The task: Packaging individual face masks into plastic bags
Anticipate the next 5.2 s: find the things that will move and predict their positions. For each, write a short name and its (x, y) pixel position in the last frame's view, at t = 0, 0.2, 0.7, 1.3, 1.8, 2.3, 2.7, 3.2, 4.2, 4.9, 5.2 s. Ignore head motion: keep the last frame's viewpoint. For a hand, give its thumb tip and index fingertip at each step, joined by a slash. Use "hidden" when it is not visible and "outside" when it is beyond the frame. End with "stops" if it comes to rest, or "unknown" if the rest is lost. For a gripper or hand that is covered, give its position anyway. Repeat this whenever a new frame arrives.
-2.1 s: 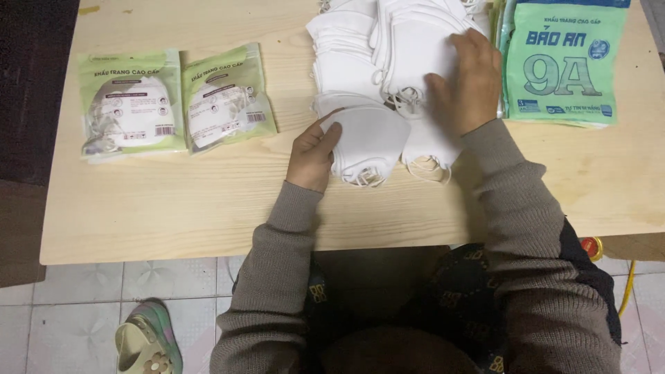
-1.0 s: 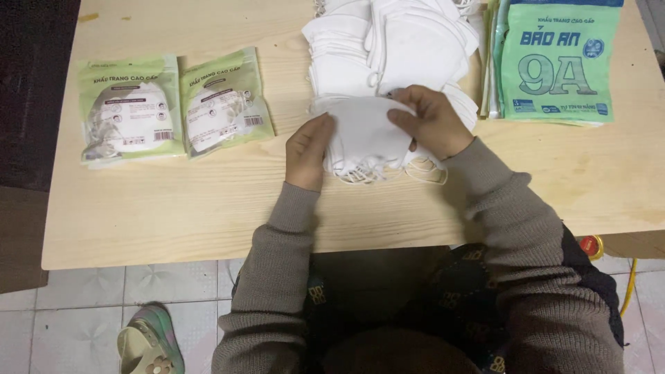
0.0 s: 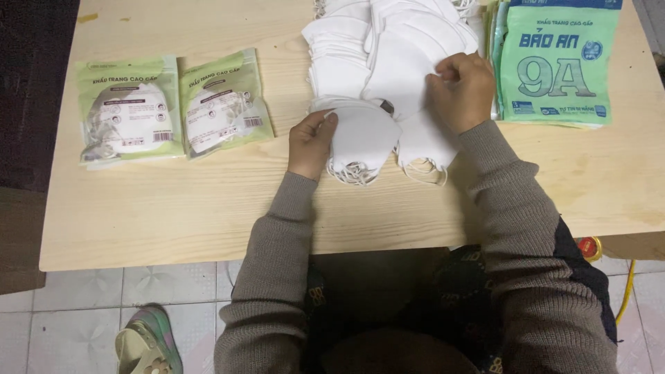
white face mask: (403, 75) (403, 68) (365, 127) (359, 131) (355, 134) (363, 139) (352, 149) hidden hidden hidden hidden
white face mask: hidden hidden (413, 52) (413, 52) (413, 52) (398, 73) (389, 103) (361, 133) (364, 137) hidden hidden
white face mask: hidden hidden hidden hidden hidden hidden (416, 43) (416, 43) (416, 43) (364, 128) (361, 135)
left hand: (334, 116)/(337, 110) (333, 115)/(336, 108) (320, 118)/(326, 105) (319, 116)/(328, 101) (316, 117)/(330, 118) (330, 122)/(335, 118) (323, 120)/(330, 114) (321, 118)/(328, 108) (328, 122)/(333, 113) (320, 119)/(327, 111) (320, 117)/(328, 109)
right hand: (431, 75)/(439, 71) (440, 62)/(446, 63) (391, 101)/(396, 100) (383, 110)/(384, 107) (400, 88)/(407, 90) (431, 68)/(437, 71) (417, 83)/(418, 79) (384, 115)/(386, 111) (435, 65)/(455, 34) (395, 117)/(396, 115) (389, 123)/(392, 123)

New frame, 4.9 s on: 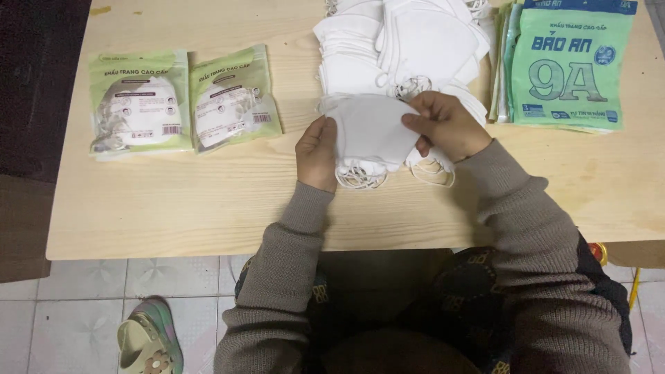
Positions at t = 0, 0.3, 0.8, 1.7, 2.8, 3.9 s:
white face mask: (431, 45) (431, 45) (431, 45) (390, 122) (356, 137) hidden
left hand: (330, 118)/(337, 111) (329, 117)/(338, 109) (339, 121)/(345, 114) (341, 127)/(336, 116) (311, 117)/(313, 110) (336, 125)/(338, 116)
right hand: (405, 119)/(406, 117) (399, 124)/(402, 125) (442, 65)/(465, 35) (418, 111)/(419, 105) (381, 136)/(389, 95) (439, 79)/(458, 32)

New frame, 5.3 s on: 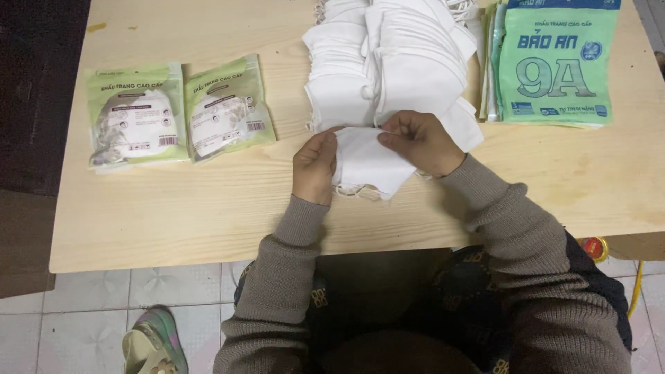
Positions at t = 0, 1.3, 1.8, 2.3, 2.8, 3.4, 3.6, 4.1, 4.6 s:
white face mask: (372, 160) (360, 154) (360, 154) (361, 154) (355, 156) hidden hidden hidden hidden
white face mask: (418, 83) (418, 83) (418, 83) (410, 85) (403, 111) (369, 157) (372, 157) (366, 154) (364, 153)
white face mask: hidden hidden hidden hidden hidden (415, 86) (415, 86) (415, 86) (405, 100)
left hand: (329, 139)/(338, 131) (334, 139)/(325, 116) (333, 138)/(324, 116) (333, 138)/(325, 117) (331, 139)/(324, 115) (327, 135)/(317, 108) (341, 138)/(321, 110) (333, 137)/(336, 126) (334, 138)/(339, 127)
right hand: (382, 138)/(383, 133) (422, 96)/(435, 55) (421, 98)/(435, 69) (426, 88)/(436, 71) (417, 95)/(425, 85) (372, 143)/(374, 134) (371, 142)/(374, 134) (417, 95)/(433, 64) (435, 82)/(431, 81)

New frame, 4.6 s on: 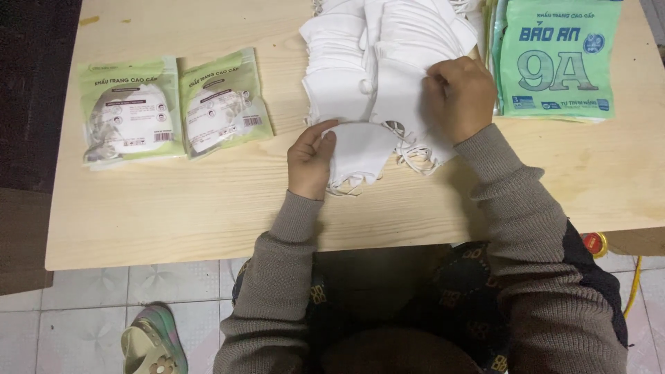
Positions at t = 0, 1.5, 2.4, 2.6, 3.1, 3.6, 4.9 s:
white face mask: (403, 96) (367, 155) (363, 148) (367, 152) (366, 146) (363, 145) hidden
white face mask: hidden (412, 86) (412, 86) (412, 86) (412, 86) (404, 89) (369, 149)
left hand: (332, 134)/(336, 123) (327, 134)/(324, 114) (346, 141)/(334, 108) (350, 145)/(358, 137) (335, 144)/(347, 136) (334, 142)/(343, 128) (339, 136)/(346, 140)
right hand: (435, 77)/(430, 76) (373, 138)/(373, 129) (362, 143)/(365, 125) (368, 143)/(367, 127) (412, 97)/(428, 69) (428, 75)/(435, 71) (421, 92)/(436, 57)

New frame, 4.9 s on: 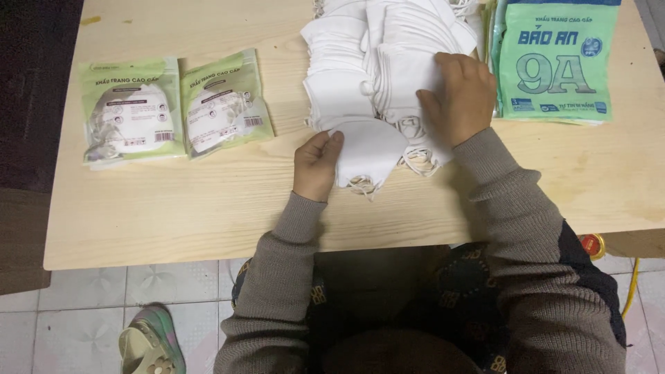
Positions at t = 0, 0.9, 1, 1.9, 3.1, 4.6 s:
white face mask: (410, 80) (414, 70) (410, 82) (374, 151) (367, 144) hidden
white face mask: hidden hidden hidden (418, 78) (407, 83) (371, 147)
left hand: (340, 135)/(347, 140) (338, 134)/(346, 143) (338, 134)/(345, 141) (334, 133)/(345, 136) (336, 133)/(330, 155) (342, 134)/(351, 141)
right hand: (421, 93)/(437, 59) (433, 89)/(435, 55) (435, 90)/(431, 81) (378, 135)/(376, 126) (434, 76)/(428, 76) (418, 86)/(432, 53)

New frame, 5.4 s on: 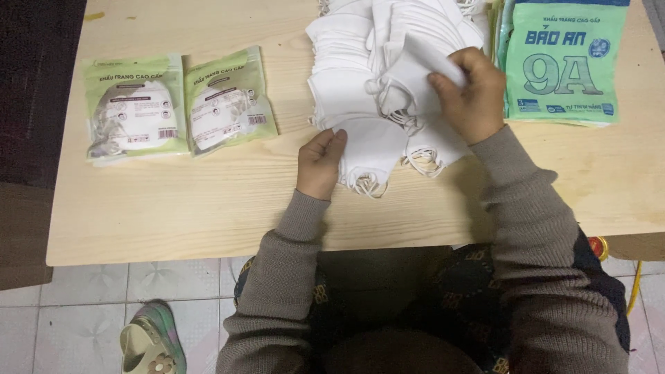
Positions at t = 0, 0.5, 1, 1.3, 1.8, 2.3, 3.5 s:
white face mask: (418, 76) (383, 147) (378, 150) (376, 147) (377, 146) hidden hidden
white face mask: hidden (419, 76) (419, 76) (419, 76) (409, 96) (396, 128) (374, 136)
left hand: (344, 133)/(348, 145) (336, 136)/(344, 136) (352, 134)/(357, 131) (349, 134)/(356, 139) (348, 134)/(354, 129) (343, 131)/(336, 154) (345, 123)/(351, 118)
right hand: (434, 73)/(448, 70) (380, 140)/(382, 134) (376, 142)/(377, 136) (412, 88)/(423, 79) (434, 82)/(437, 79) (408, 105)/(411, 102) (430, 86)/(448, 52)

